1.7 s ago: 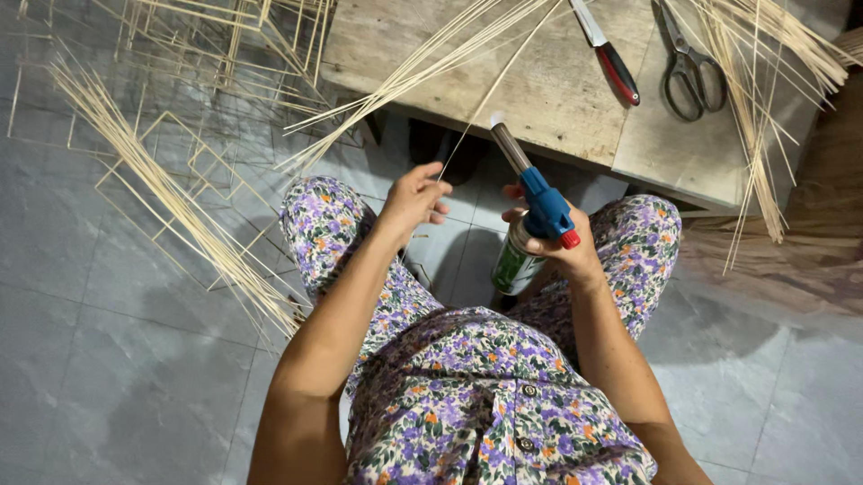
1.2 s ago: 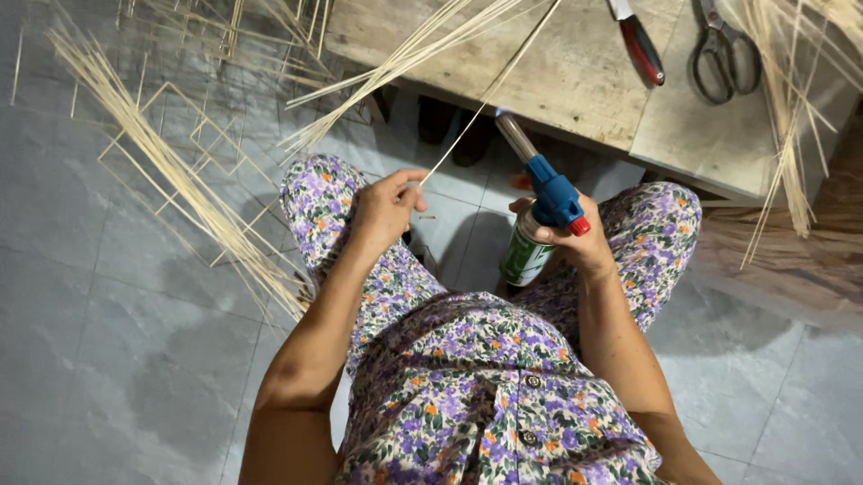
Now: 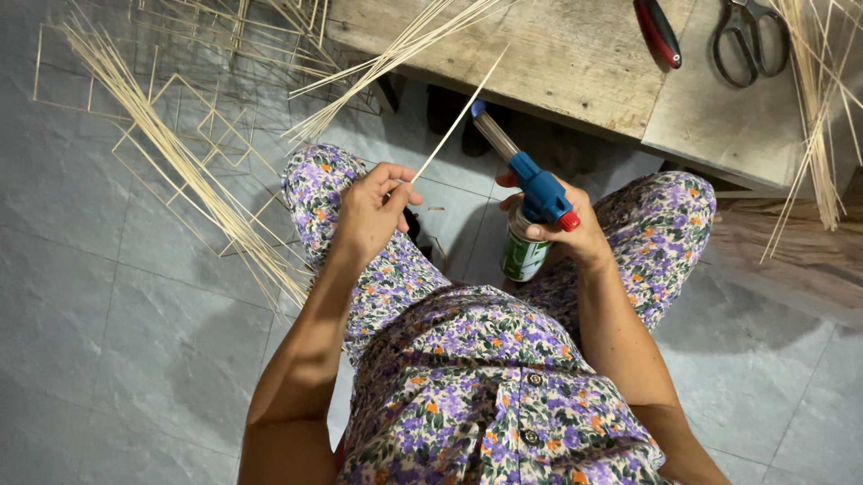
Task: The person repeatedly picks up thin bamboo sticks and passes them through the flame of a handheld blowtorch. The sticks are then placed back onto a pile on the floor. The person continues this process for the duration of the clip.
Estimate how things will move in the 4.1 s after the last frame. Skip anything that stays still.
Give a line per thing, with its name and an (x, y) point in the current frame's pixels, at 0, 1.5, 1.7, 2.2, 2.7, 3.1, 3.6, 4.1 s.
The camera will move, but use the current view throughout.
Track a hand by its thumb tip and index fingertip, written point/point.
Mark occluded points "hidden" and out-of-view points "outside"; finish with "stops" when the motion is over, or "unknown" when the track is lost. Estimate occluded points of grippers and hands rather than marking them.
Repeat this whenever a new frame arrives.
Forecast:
blue blowtorch on green gas can: (534, 207) (562, 197) (570, 194) (586, 181) (554, 189) (566, 210) (562, 223) (586, 205)
thin bamboo stick: (471, 102) (496, 109) (492, 110) (553, 152) (571, 124) (518, 87) (514, 88) (519, 96)
left hand: (406, 187)/(412, 179) (385, 217)/(391, 210) (377, 223)/(384, 212) (386, 251)/(393, 246) (449, 217)/(459, 202) (450, 170)/(459, 160) (438, 177)/(446, 169) (431, 191)/(441, 181)
right hand: (528, 234)/(515, 173) (559, 219)/(555, 154) (568, 217)/(568, 150) (584, 204)/(580, 129) (550, 219)/(539, 155) (561, 246)/(547, 174) (559, 259)/(543, 187) (580, 240)/(569, 167)

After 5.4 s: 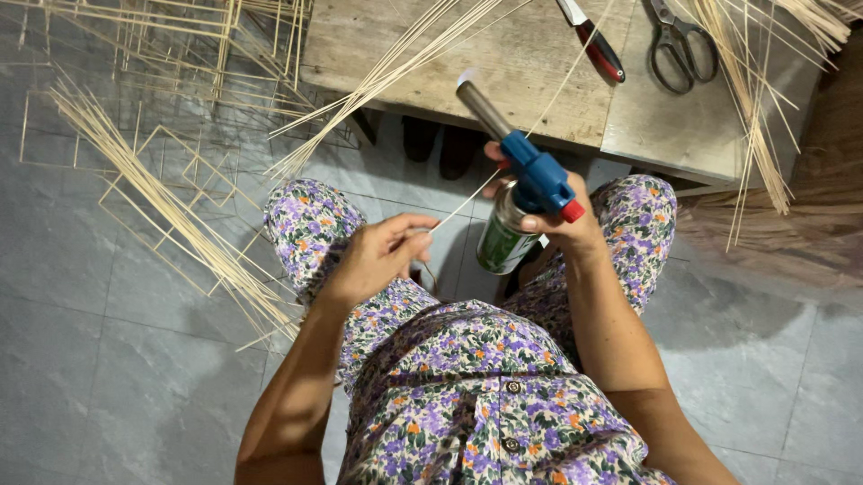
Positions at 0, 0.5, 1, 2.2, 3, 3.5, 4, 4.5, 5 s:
blue blowtorch on green gas can: (529, 194) (540, 218) (559, 204) (582, 188) (577, 177) (560, 180) stops
thin bamboo stick: (531, 131) (480, 103) (479, 99) (493, 113) (401, 87) (84, 177) hidden hidden hidden
left hand: (427, 240)/(436, 225) (408, 196)/(414, 185) (398, 202)/(402, 189) (397, 216)/(401, 201) (350, 208)/(354, 194) (144, 236)/(147, 225) (186, 199)/(166, 185) (364, 109)/(362, 103) (358, 96)/(359, 90)
right hand: (524, 225)/(507, 151) (539, 257)/(516, 185) (556, 236)/(542, 162) (580, 219)/(573, 143) (576, 198)/(574, 130) (562, 200)/(555, 142) (557, 201)/(553, 140) stops

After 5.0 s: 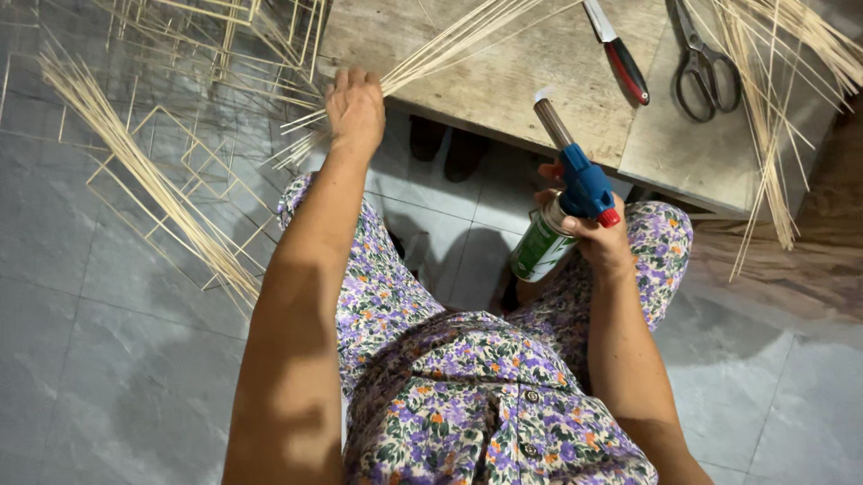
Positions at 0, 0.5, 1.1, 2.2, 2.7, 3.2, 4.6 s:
blue blowtorch on green gas can: (570, 205) (584, 203) (600, 206) (565, 227) (592, 205) (552, 275) (632, 242)
thin bamboo stick: hidden hidden hidden (694, 130) (639, 136) (543, 106) (572, 120)
left hand: (371, 91)/(372, 85) (388, 75)/(383, 70) (395, 57)/(404, 45) (504, 212)/(508, 201) (442, 213)/(452, 206) (440, 186)/(448, 175) (402, 225)/(412, 210)
right hand: (566, 223)/(564, 161) (579, 220)/(580, 159) (593, 221)/(592, 164) (558, 253)/(557, 178) (581, 239)/(587, 157) (552, 316)/(531, 247) (623, 279)/(627, 190)

